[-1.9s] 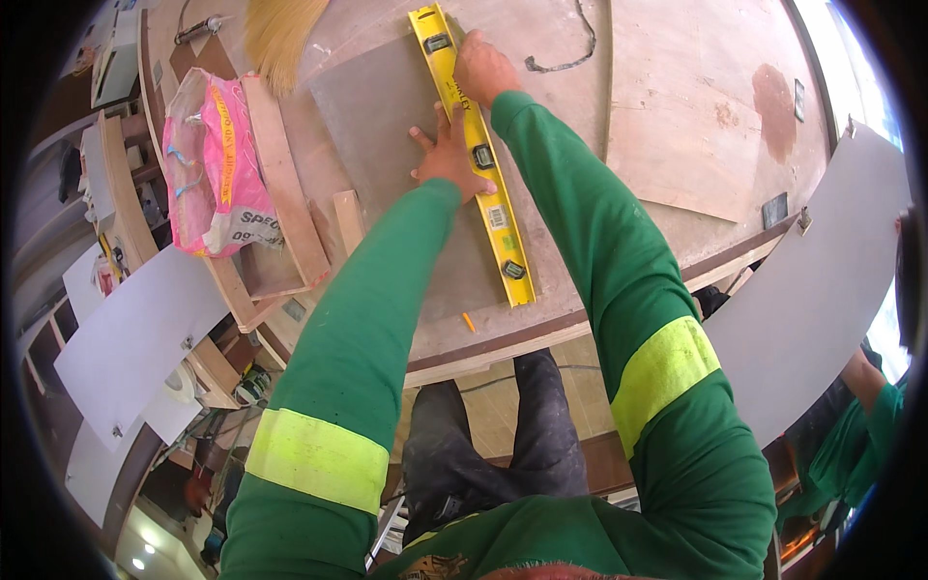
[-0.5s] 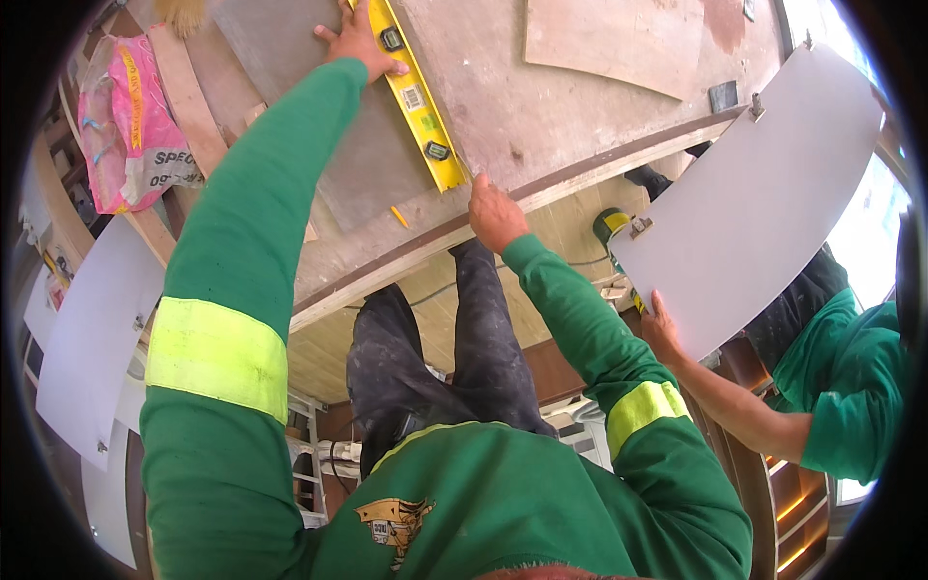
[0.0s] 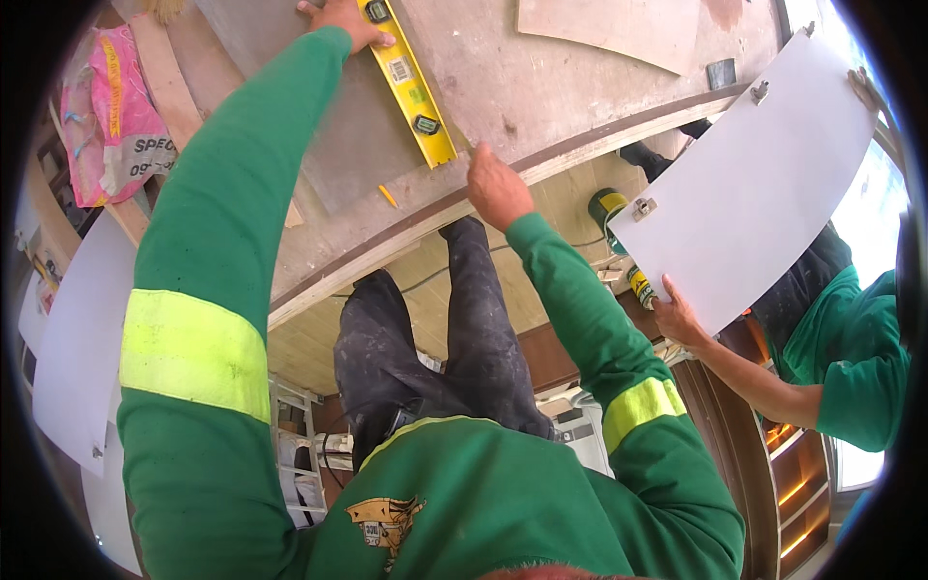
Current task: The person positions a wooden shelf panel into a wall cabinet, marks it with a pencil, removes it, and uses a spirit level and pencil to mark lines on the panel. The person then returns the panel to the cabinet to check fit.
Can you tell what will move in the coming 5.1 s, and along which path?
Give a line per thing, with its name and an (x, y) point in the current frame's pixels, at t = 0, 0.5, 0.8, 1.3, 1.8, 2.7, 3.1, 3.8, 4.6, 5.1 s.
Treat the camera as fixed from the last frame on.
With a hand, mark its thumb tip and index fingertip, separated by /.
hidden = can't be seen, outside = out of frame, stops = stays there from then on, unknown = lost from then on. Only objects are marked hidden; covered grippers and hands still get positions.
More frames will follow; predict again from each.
yellow spirit level: (389, 41) (389, 40) (391, 40) (397, 36) (399, 43) hidden hidden (389, 29) (321, 33) (348, 63)
brown wood-grain panel: (348, 123) (348, 123) (348, 123) (348, 123) (348, 123) (348, 123) (348, 123) (348, 123) (339, 67) (378, 82)
metal scoring knife: (463, 138) (455, 143) (452, 134) hidden hidden hidden hidden (460, 89) (545, 82) (545, 82)
right hand: (478, 171)/(482, 162) (466, 173)/(470, 169) (454, 157)/(463, 152) outside outside outside outside (470, 115)/(476, 110) (393, 85)/(411, 73) outside

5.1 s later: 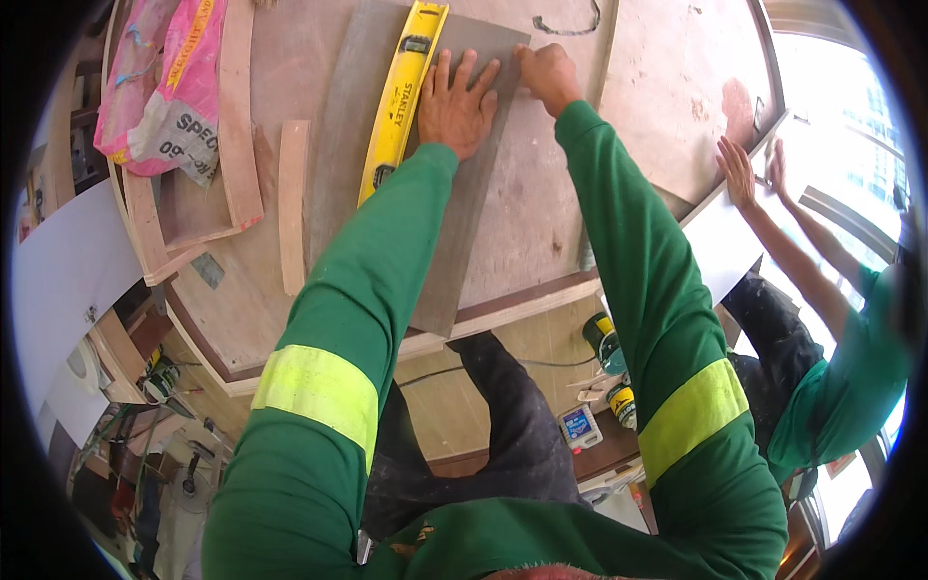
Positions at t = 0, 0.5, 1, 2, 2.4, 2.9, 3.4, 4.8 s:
yellow spirit level: (392, 130) (392, 130) (392, 130) (392, 130) (392, 130) (399, 130) (377, 133) (345, 176)
brown wood-grain panel: (461, 171) (426, 168) stops
metal scoring knife: (586, 252) (586, 252) (586, 252) (586, 252) (586, 252) (586, 252) (598, 205) (263, 517)
thin laminate strip: hidden hidden hidden (496, 157) (480, 179) (573, 175) (556, 153) (556, 153)
left hand: (496, 96)/(497, 64) (494, 98)/(492, 63) (486, 93)/(481, 63) (449, 251)/(461, 186) (456, 236)/(464, 171) (413, 224)/(385, 174) (362, 239)/(327, 191) (284, 502)/(297, 501)
right hand: (520, 50)/(535, 62) (514, 43)/(521, 56) (493, 128)/(504, 137) (486, 190)/(492, 200) (479, 215)/(492, 212) (565, 233)/(585, 228) (599, 205)/(617, 202) (301, 460)/(306, 454)

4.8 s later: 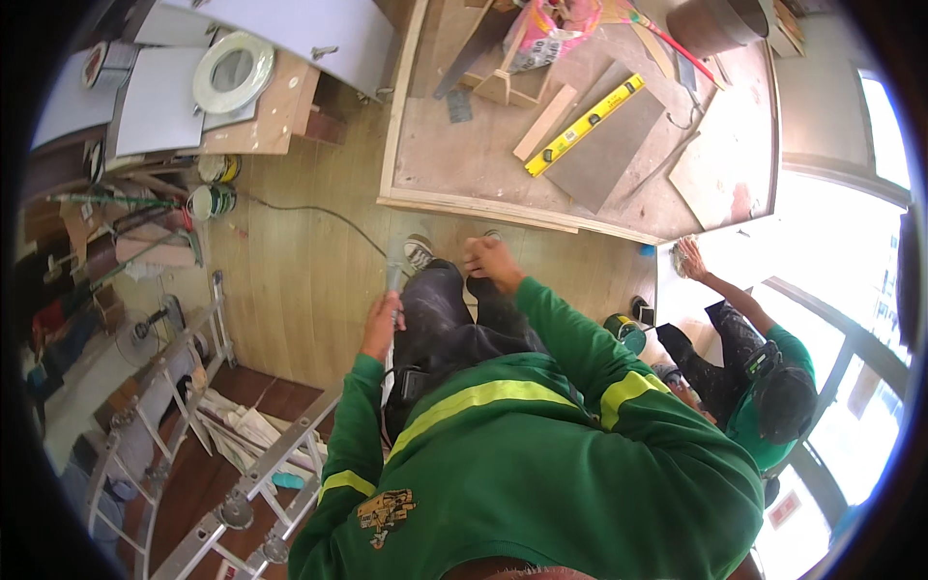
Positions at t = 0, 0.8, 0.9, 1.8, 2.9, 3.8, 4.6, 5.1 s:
metal scoring knife: (394, 275) (302, 322) (289, 313) hidden hidden hidden hidden hidden
left hand: (391, 294)/(400, 303) (313, 331)/(315, 336) (298, 322)/(300, 327) (216, 166)/(218, 166) (207, 163)/(205, 159) (184, 238)/(186, 238) (358, 194)/(362, 189) (370, 188)/(373, 184)
right hand: (471, 243)/(466, 248) (457, 291)/(454, 297) (454, 287)/(457, 292) (237, 193)/(244, 182) (229, 222)/(238, 208) (313, 311)/(321, 317) (404, 374)/(401, 377) (523, 277)/(524, 284)

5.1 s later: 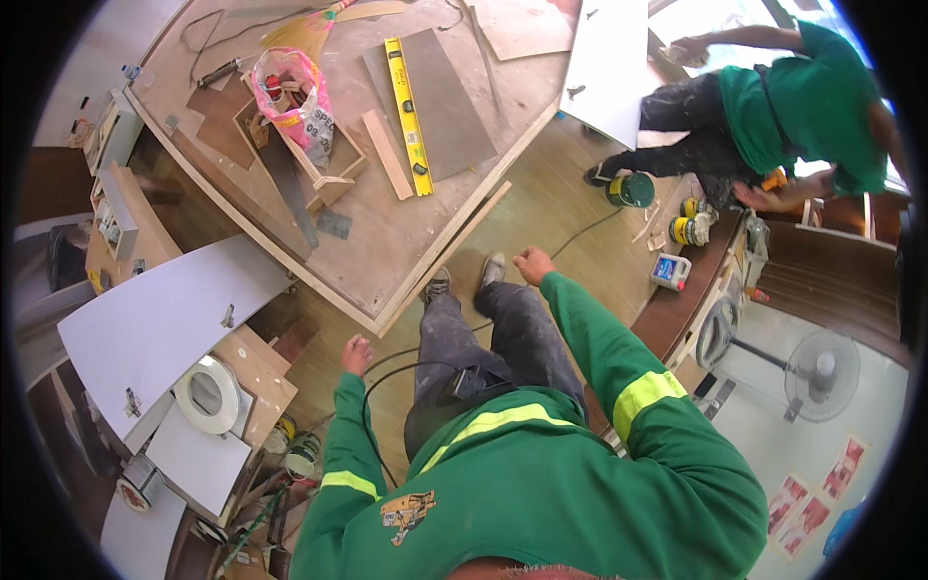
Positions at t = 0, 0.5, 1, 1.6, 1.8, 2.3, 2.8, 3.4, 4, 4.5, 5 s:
yellow spirit level: (409, 115) (409, 115) (405, 115) (387, 139) (380, 157) (399, 217) (374, 207) (284, 196) (270, 82) outside outside
brown wood-grain panel: (436, 106) (436, 106) (436, 106) (436, 106) (436, 106) (421, 114) (450, 109) (511, 55) outside outside outside
orange pencil: hidden hidden hidden (524, 169) (527, 127) (485, 128) (514, 160) (580, 64) outside outside outside
left hand: (363, 339)/(362, 333) (416, 288)/(409, 283) (440, 187)/(406, 171) (414, 227)/(407, 220) (416, 278)/(404, 267) (440, 346)/(422, 335) (428, 354)/(405, 339) (372, 349)/(350, 335) (318, 175)/(314, 179) (235, 93)/(233, 101) outside/(242, 8)
right hand: (511, 259)/(519, 260) (468, 189)/(475, 181) (473, 176)/(479, 172) (514, 182)/(513, 187) (515, 139)/(515, 150) (478, 140)/(479, 145) (501, 167)/(497, 166) (576, 82)/(568, 87) outside outside outside

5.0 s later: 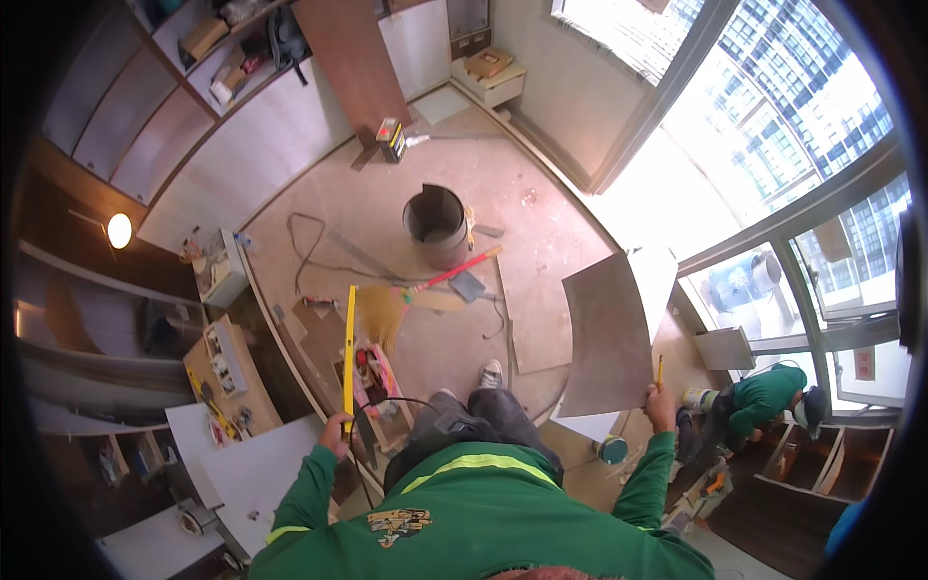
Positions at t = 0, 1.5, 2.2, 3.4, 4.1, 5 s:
yellow spirit level: (349, 360) (427, 84) (467, 40) (424, 113) (468, 29) (468, 29)
brown wood-grain panel: (606, 336) (585, 95) (547, 30) (455, 67) (464, 53) (433, 28)
orange pencil: (660, 371) (649, 121) (595, 62) (506, 102) (457, 68) (571, 161)
left hand: (349, 414)/(350, 417) (400, 168)/(398, 178) (448, 110)/(445, 121) (424, 169)/(410, 167) (447, 87)/(437, 90) outside
right hand: (655, 382)/(650, 387) (654, 129)/(657, 136) (595, 66)/(597, 74) (499, 104)/(498, 111) (459, 69)/(460, 74) (569, 162)/(567, 166)

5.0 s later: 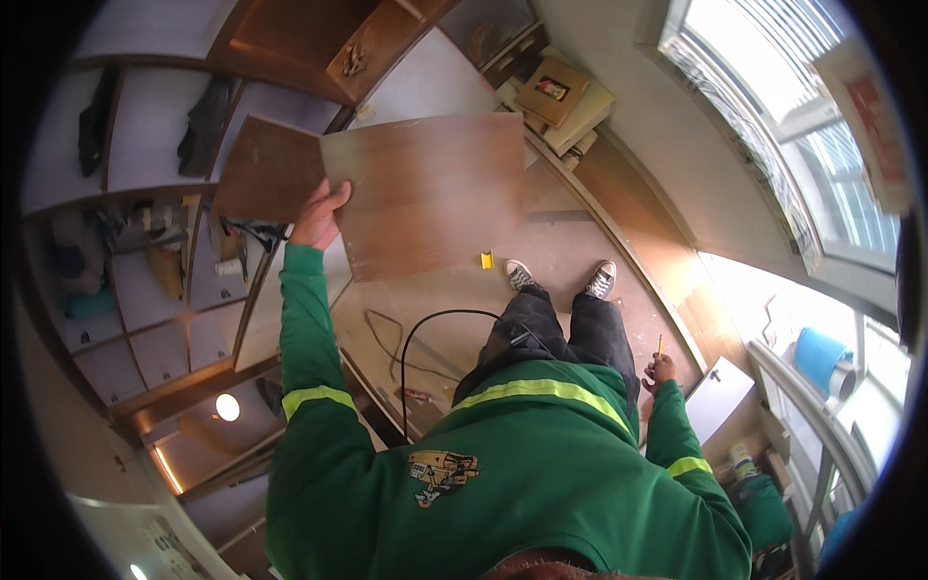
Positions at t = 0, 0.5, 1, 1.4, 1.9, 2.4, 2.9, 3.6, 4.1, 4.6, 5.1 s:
brown wood-grain panel: (428, 191) (405, 175) (387, 167) (362, 185) (353, 176) (347, 137) (363, 135) (377, 171) (353, 208) (340, 230) (375, 196)
orange pencil: (660, 347) (647, 245) (601, 152) (575, 143) (555, 171) (565, 166) (573, 180) (594, 194) (573, 208) (555, 183) (612, 97)
left hand: (343, 187)/(348, 167) (244, 219)/(249, 190) (221, 248)/(219, 219) (202, 247)/(207, 220) (162, 216)/(202, 176) (132, 184)/(181, 135) (178, 136)/(202, 116) (200, 206)/(194, 168) (194, 273)/(182, 236) (193, 302)/(182, 269) (186, 301)/(199, 273)
right hand: (655, 353)/(652, 354) (652, 237)/(629, 241) (567, 177)/(569, 159) (550, 171)/(554, 162) (539, 187)/(543, 181) (542, 176)/(549, 168) (548, 188)/(554, 179) (557, 205)/(552, 180) (531, 226)/(525, 201) (521, 207)/(513, 182) (581, 125)/(567, 97)

